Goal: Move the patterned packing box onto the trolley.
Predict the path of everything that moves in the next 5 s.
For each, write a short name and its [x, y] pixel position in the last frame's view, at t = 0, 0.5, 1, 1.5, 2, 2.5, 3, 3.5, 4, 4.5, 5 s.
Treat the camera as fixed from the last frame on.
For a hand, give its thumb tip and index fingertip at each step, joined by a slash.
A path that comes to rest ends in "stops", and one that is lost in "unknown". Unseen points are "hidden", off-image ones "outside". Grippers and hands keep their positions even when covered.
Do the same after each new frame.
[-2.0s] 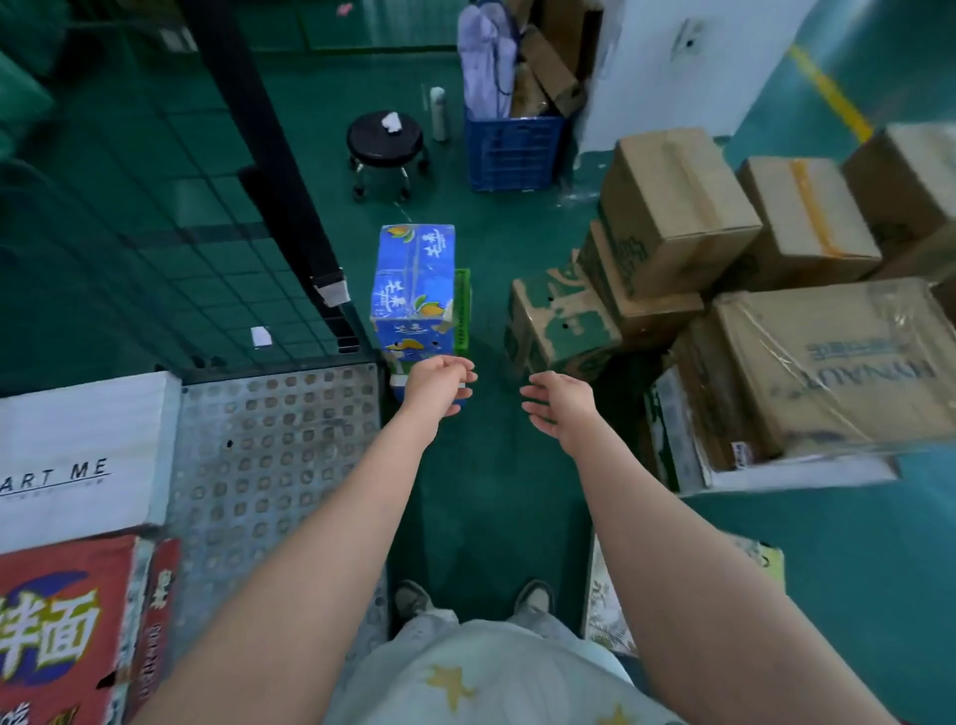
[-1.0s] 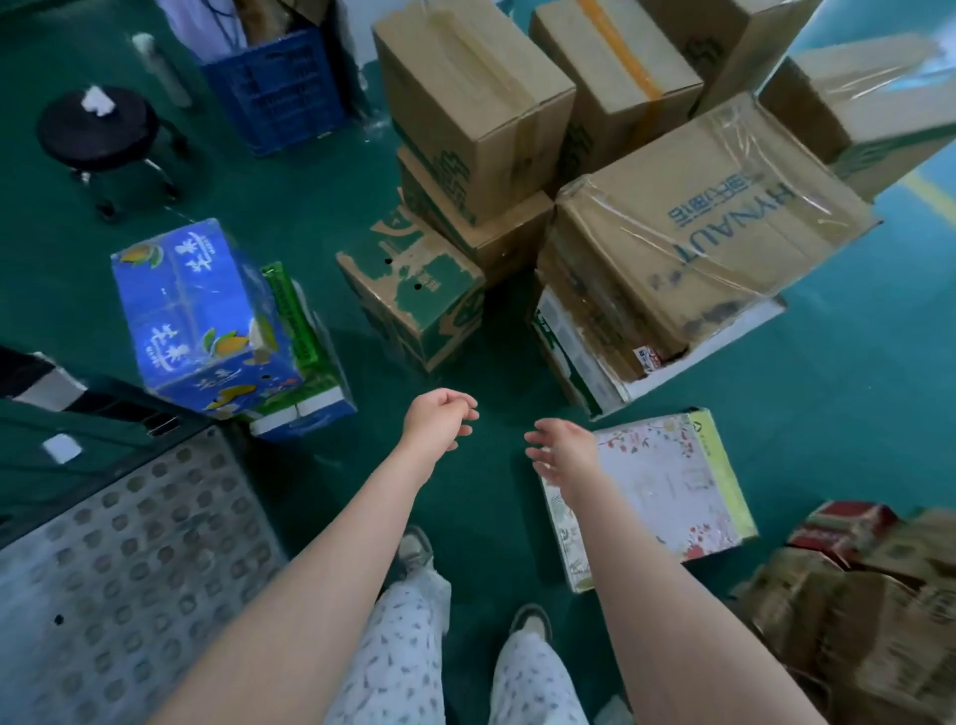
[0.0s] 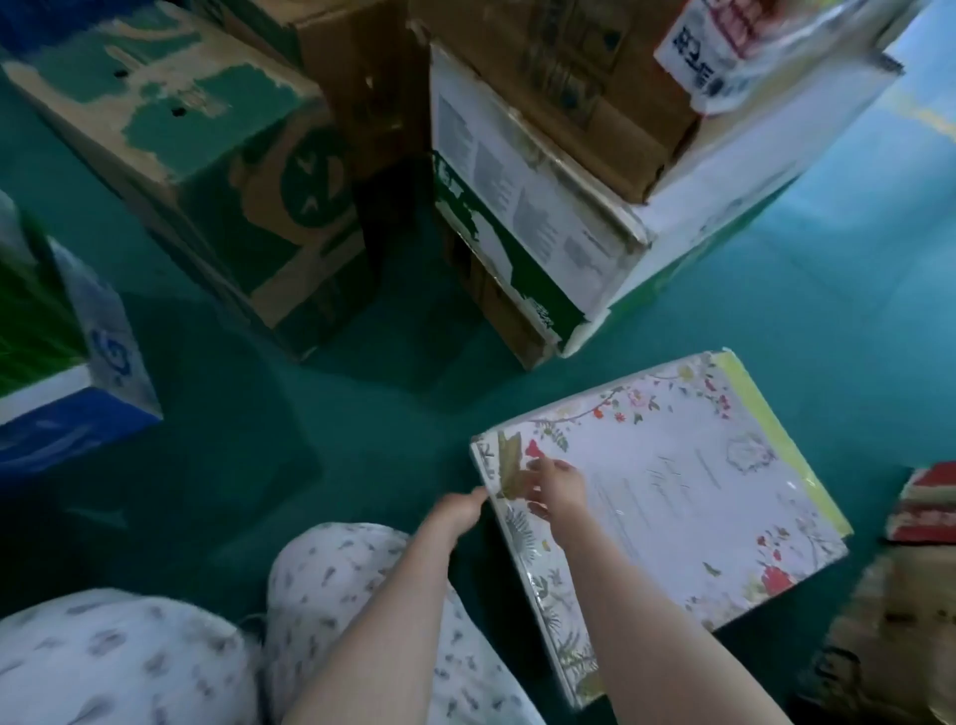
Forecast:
white floral patterned box: [657, 505] [663, 504] [536, 479] [274, 566] outside outside hidden hidden hidden hidden hidden
left hand: [486, 483]/[470, 504] [562, 487]/[535, 507] [406, 457]/[396, 479] [58, 501]/[76, 542] outside unknown
right hand: [540, 466]/[525, 471] [561, 469]/[548, 470] [417, 399]/[405, 416] [230, 441]/[227, 463] outside outside outside outside outside unknown

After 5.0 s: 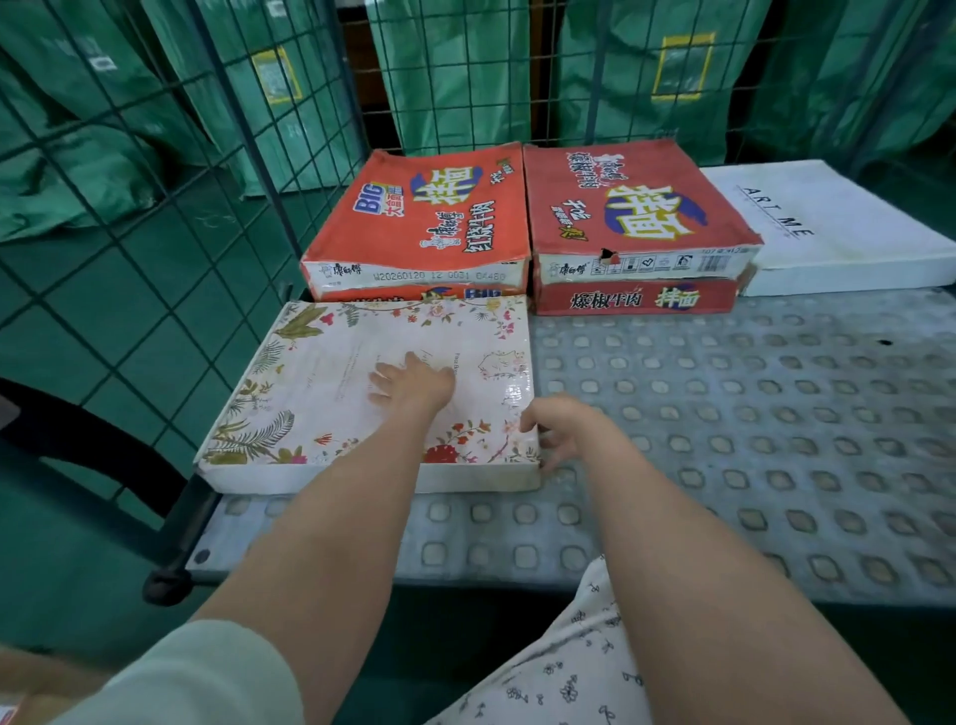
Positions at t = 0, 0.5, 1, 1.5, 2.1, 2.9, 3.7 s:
white floral patterned box: [385, 389] [385, 393] [382, 388] [385, 383] [365, 389] hidden hidden
left hand: [440, 372]/[404, 357] [492, 398]/[475, 378] [398, 474]/[458, 391] [408, 452]/[462, 389] [634, 368]/[641, 335] outside outside
right hand: [525, 433]/[532, 416] [540, 441]/[566, 440] [519, 445]/[538, 455] [525, 443]/[540, 455] [717, 385]/[707, 381] outside outside

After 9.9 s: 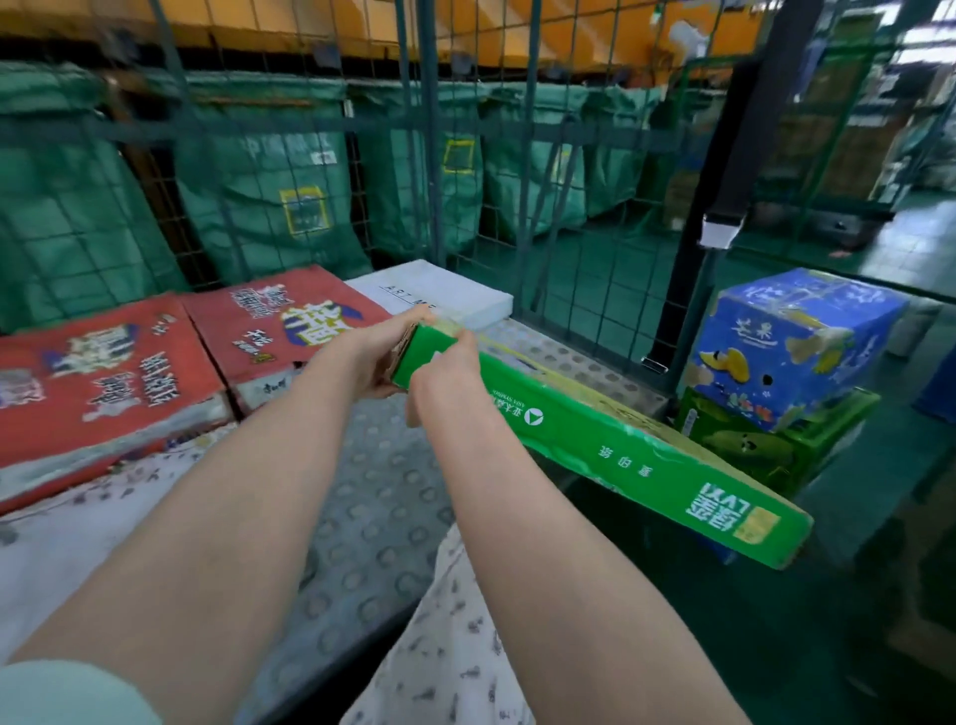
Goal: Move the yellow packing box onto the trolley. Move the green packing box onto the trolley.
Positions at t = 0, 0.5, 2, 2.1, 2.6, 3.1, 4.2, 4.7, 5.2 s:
yellow Copier paper box: [578, 471] [449, 393] [405, 413] stops

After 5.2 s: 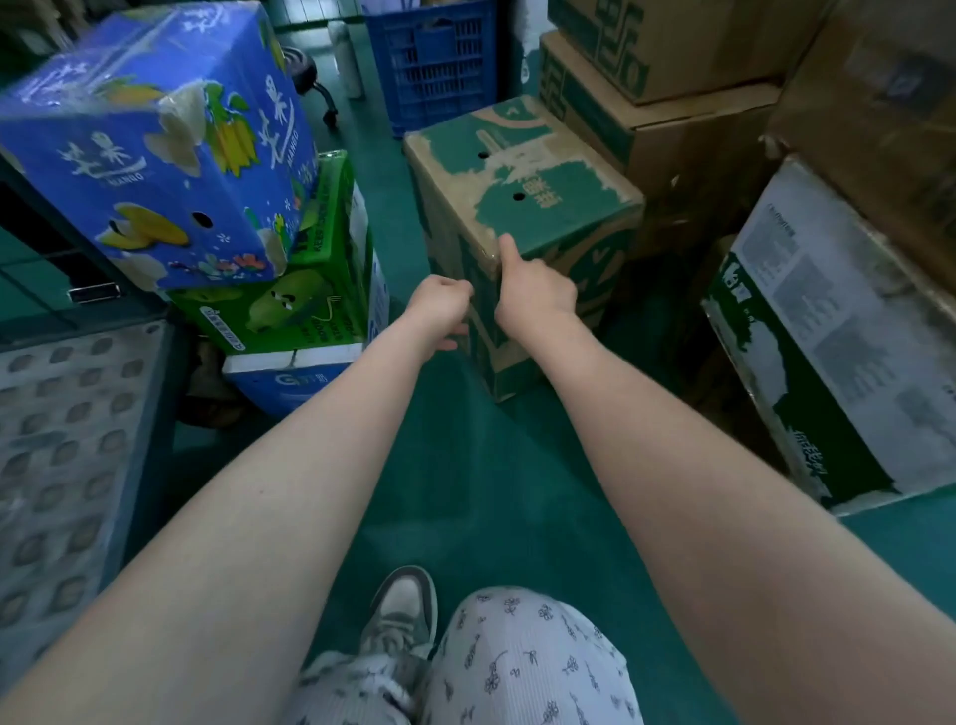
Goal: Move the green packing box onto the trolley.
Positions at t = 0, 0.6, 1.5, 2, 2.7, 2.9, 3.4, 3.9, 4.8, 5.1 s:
green and brown cardboard box: [523, 232] [604, 272] [559, 295] [535, 456] [227, 453] [10, 476] outside outside outside outside
left hand: [463, 283]/[470, 292] [540, 189]/[456, 164] [498, 261]/[428, 219] [385, 300]/[337, 326] outside outside outside outside outside outside
right hand: [513, 291]/[508, 235] [590, 427]/[594, 353] [634, 323]/[641, 366] [619, 242]/[654, 263] outside/[118, 168] outside unknown

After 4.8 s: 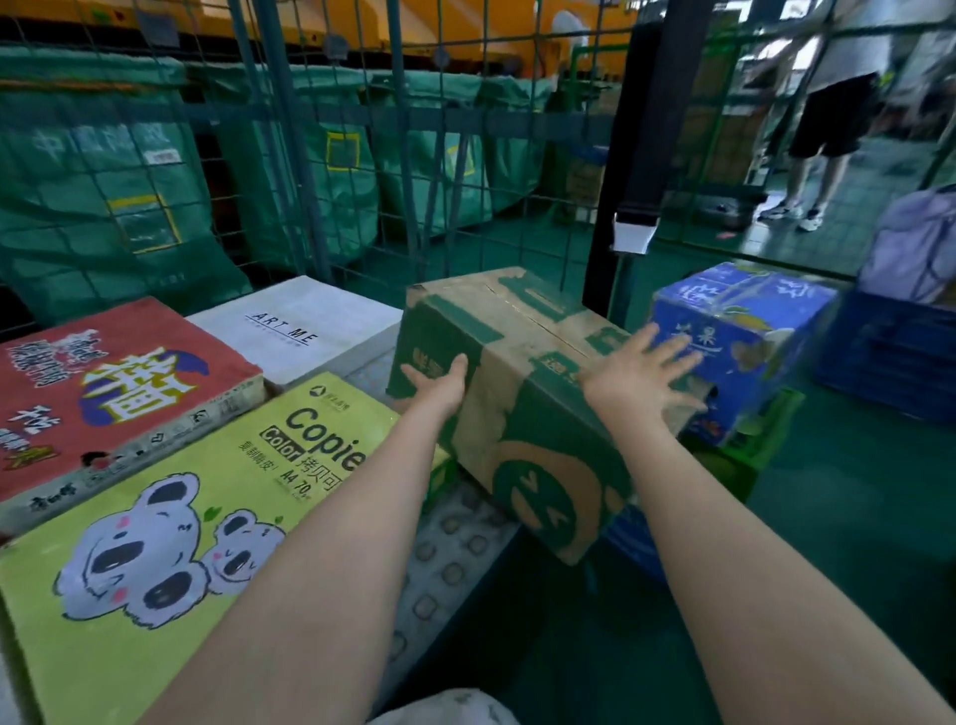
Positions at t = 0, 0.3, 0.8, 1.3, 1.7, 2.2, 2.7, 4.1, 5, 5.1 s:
green and brown cardboard box: [530, 401] [539, 399] [526, 380] [493, 362] [489, 363] [483, 367] [489, 387] [429, 349] stops
left hand: [468, 356]/[402, 367] [557, 351]/[463, 374] [461, 319]/[443, 372] [486, 323]/[444, 349] [448, 424]/[430, 423] [432, 454]/[420, 427] [426, 460]/[453, 422] [436, 376]/[435, 326] [628, 377]/[649, 371] [663, 377]/[687, 373]
right hand: [583, 375]/[658, 325] [598, 394]/[660, 428] [563, 353]/[647, 340] [538, 337]/[587, 328] [542, 335]/[571, 325] [546, 336]/[565, 324] [533, 384]/[576, 363] [469, 354]/[501, 339] [693, 394]/[680, 392] [723, 399]/[722, 392]

